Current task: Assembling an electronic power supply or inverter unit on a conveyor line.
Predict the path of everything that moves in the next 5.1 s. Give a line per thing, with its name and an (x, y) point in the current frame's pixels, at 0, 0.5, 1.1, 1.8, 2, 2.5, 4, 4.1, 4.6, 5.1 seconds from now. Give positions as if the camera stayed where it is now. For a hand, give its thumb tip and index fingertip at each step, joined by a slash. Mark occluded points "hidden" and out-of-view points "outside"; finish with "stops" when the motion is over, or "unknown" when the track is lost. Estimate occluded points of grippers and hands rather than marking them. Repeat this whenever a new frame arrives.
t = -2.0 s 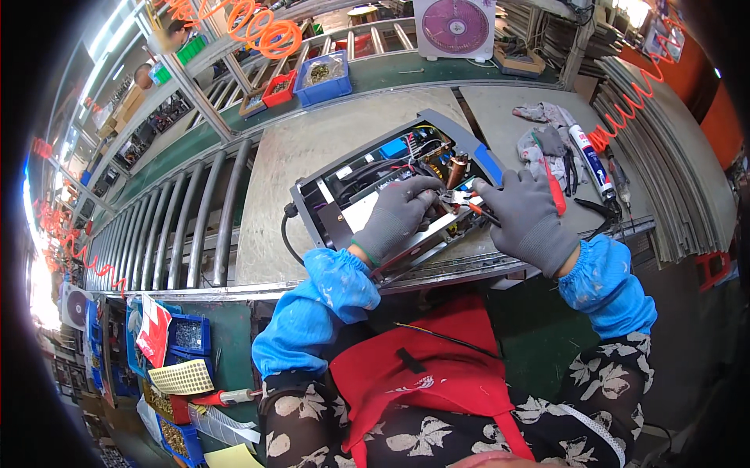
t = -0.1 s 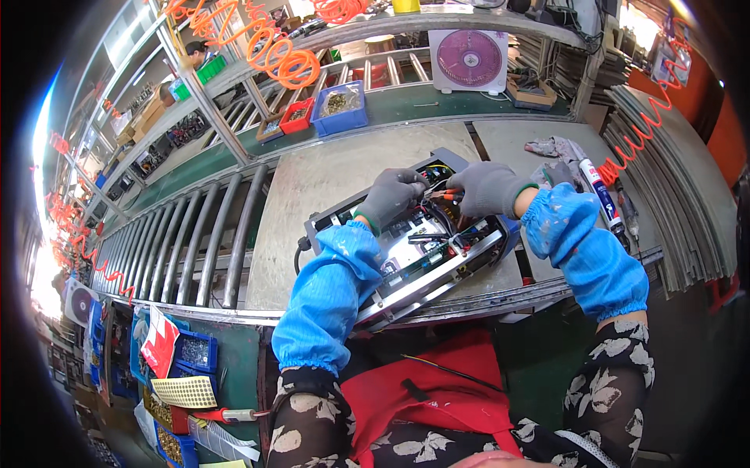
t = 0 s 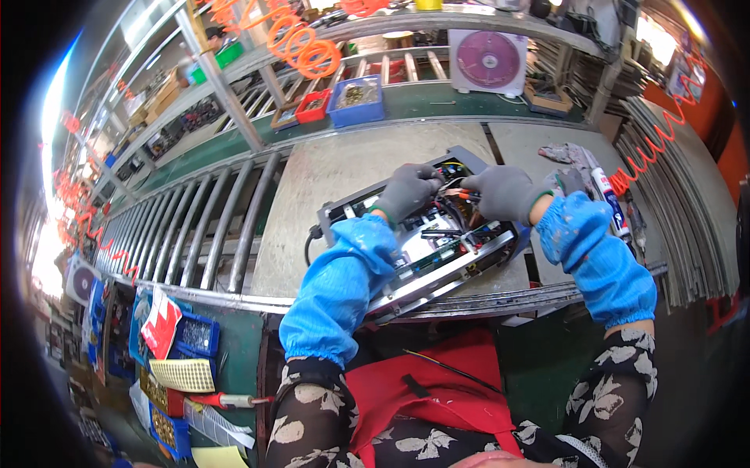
orange-handled wire cutters: (463, 194) (395, 222) (347, 217) (496, 220) (600, 233) (597, 256) stops
large black pliers: (618, 261) (618, 261) (618, 261) (618, 261) (618, 261) (618, 261) hidden hidden (294, 164) (284, 173)
left hand: (437, 184)/(441, 183) (276, 196)/(277, 183) (327, 209)/(332, 210) (167, 238)/(147, 230) (232, 257)/(234, 252) (324, 211)/(334, 231) (335, 229)/(330, 227) (333, 230)/(328, 225) (347, 271)/(340, 255) (360, 274)/(342, 255)
right hand: (483, 209)/(470, 188) (425, 232)/(407, 194) (374, 234)/(367, 210) (484, 253)/(484, 214) (590, 241)/(600, 227) (518, 199)/(520, 189) unknown

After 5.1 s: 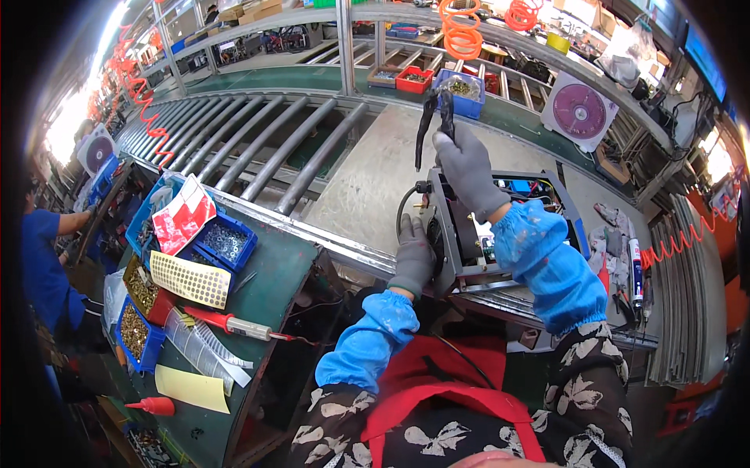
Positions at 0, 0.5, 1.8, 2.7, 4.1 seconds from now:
large black pliers: (436, 119) (401, 197) (424, 199) (418, 214) (434, 212)
left hand: (426, 244)/(416, 219) (419, 296)/(419, 290) (421, 212)/(419, 206) (429, 224)/(426, 222) (444, 224)/(438, 226)
right hand: (437, 140)/(441, 146) (407, 203)/(416, 198) (439, 204)/(442, 211) (441, 192)/(441, 171) (458, 192)/(453, 171)

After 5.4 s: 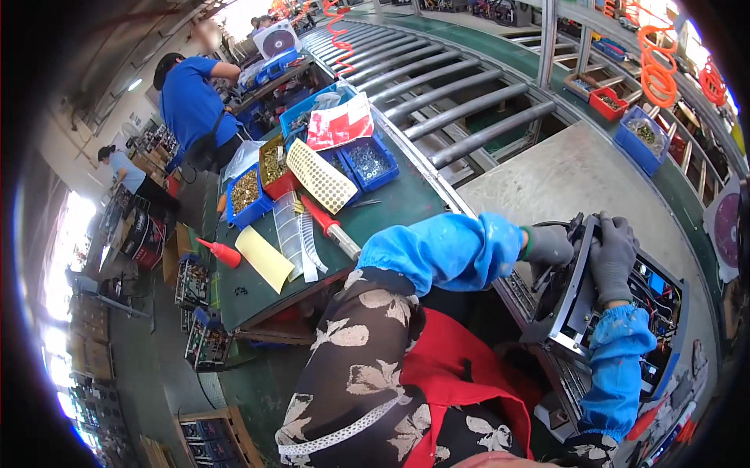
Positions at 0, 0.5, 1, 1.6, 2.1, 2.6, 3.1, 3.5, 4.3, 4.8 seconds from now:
open gray and blue inverter unit: (612, 304) (614, 303) (613, 307) (612, 306) (608, 304) (602, 300) (601, 302) (628, 317) stops
large black pliers: (562, 248) (565, 247) (566, 245) (568, 238) (574, 230) (586, 233) (570, 243) (560, 249) (557, 244) (552, 238)
left hand: (570, 263)/(561, 266) (572, 257)/(562, 260) (566, 260)/(563, 257) (577, 252)/(567, 248) (579, 252)/(578, 242) (575, 261)/(569, 257) (568, 258)/(556, 258) (562, 256)/(560, 252) (557, 261)/(556, 262) (549, 253)/(552, 241)

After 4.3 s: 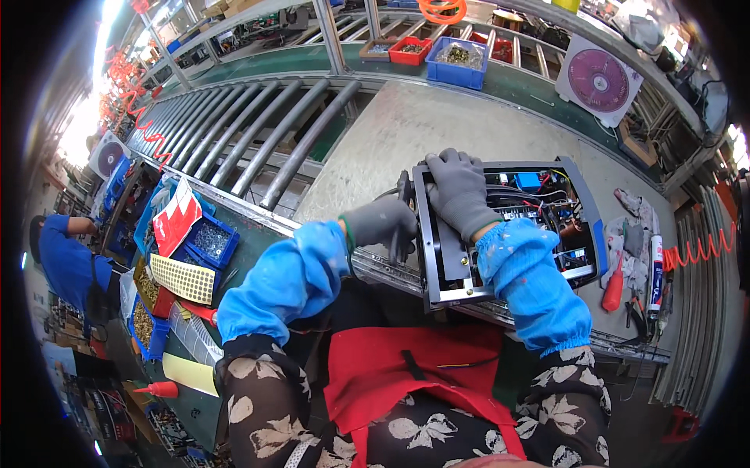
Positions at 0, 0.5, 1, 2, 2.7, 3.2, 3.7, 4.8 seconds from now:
open gray and blue inverter unit: (510, 230) (506, 230) (505, 245) (527, 243) (523, 236) (498, 235) (499, 241) (494, 229)
large black pliers: (401, 211) (398, 207) (357, 148) (657, 273) hidden hidden hidden (626, 241)
red squeeze bottle with nozzle: (613, 289) (613, 289) (613, 289) (613, 289) (613, 289) (613, 289) (651, 307) (519, 194)
left hand: (409, 226)/(411, 226) (402, 221)/(401, 208) (380, 178)/(379, 186) (448, 234)/(447, 228) (460, 239)/(460, 231) (461, 244)/(459, 236) (463, 255)/(461, 245) (456, 295)/(460, 283)
right hand: (432, 181)/(429, 162) (428, 183)/(427, 164) (447, 147)/(450, 124) (655, 272)/(657, 270) (625, 288)/(641, 280) (643, 290)/(636, 291) (677, 319)/(668, 303) (517, 203)/(534, 178)

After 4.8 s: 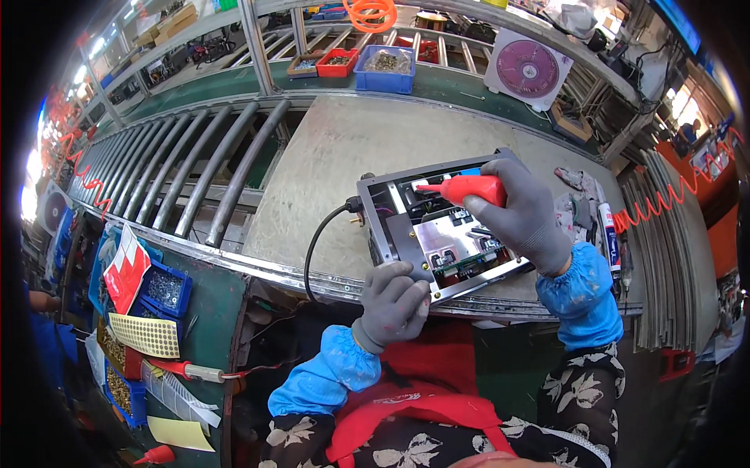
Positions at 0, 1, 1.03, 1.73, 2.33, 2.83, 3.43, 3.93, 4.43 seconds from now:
open gray and blue inverter unit: (451, 228) (450, 226) (450, 226) (452, 228) (453, 229) (452, 228) (468, 226) stops
red squeeze bottle with nozzle: (471, 191) (472, 184) (472, 184) (498, 175) (498, 183) (498, 179) (548, 172) (534, 187) (529, 184)
right hand: (471, 200)/(485, 174) (472, 193)/(484, 173) (474, 192)/(485, 173) (505, 181)/(514, 168) (501, 186)/(513, 170) (501, 182)/(512, 168) (561, 174)/(567, 168) (538, 191)/(551, 180) (532, 186)/(546, 177)

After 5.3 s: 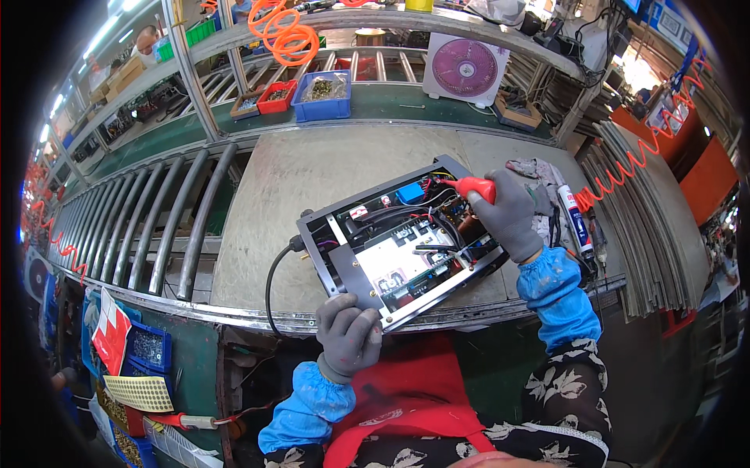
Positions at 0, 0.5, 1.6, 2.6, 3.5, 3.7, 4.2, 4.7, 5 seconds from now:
red squeeze bottle with nozzle: (473, 190) (483, 194) (516, 204) (545, 244) (543, 244) (543, 244) (549, 244) (541, 227) (524, 213)
left hand: (374, 325)/(374, 315) (374, 326)/(375, 314) (371, 323)/(373, 313) (362, 326)/(360, 314) (361, 326)/(363, 314) (360, 325)/(362, 314) (368, 322)/(366, 309) (421, 238)/(448, 225) (414, 240)/(438, 226)
right hand: (474, 193)/(488, 179) (484, 198)/(497, 182) (528, 208)/(534, 196) (551, 247)/(556, 232) unknown

